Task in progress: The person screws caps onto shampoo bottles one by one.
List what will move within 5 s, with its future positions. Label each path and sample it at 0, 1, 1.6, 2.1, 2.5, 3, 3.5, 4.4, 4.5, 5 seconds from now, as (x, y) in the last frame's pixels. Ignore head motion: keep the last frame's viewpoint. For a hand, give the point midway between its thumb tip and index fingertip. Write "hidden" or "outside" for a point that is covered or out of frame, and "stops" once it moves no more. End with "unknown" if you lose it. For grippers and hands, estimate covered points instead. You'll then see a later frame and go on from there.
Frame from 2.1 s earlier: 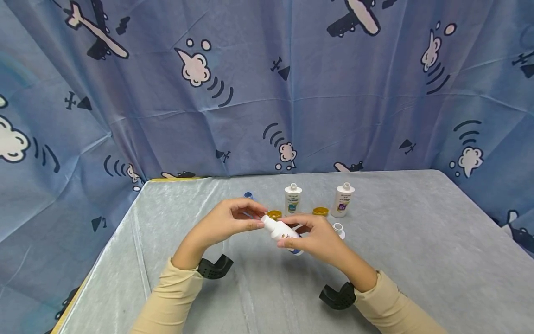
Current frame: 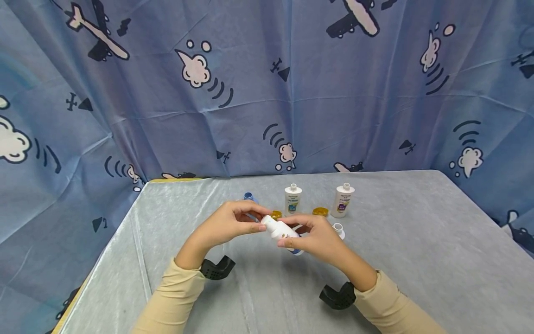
white bottle with blue-banded label: (285, 234) (285, 233) (285, 232) (285, 233) (285, 233) (285, 232) (287, 232) (271, 234) (267, 232) (262, 235)

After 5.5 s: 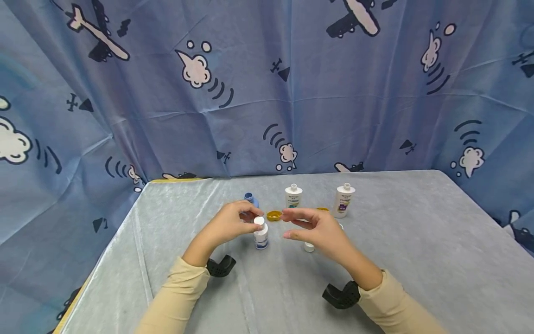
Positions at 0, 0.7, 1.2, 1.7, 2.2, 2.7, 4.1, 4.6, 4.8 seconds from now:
white bottle with purple-print label: (341, 227) (341, 227) (341, 227) (340, 240) (338, 239) (335, 235) (331, 224) (329, 227) (328, 228)
white screw cap: (309, 248) (309, 248) (309, 248) (311, 244) (312, 246) (312, 232) (298, 211) (301, 214) (302, 215)
left hand: (272, 220) (317, 231) (325, 238) (326, 245) (322, 248) (323, 234) (309, 212) stops
right hand: (292, 221) (334, 213) (346, 225) (344, 233) (341, 236) (336, 231) (327, 221) (325, 225) (324, 226)

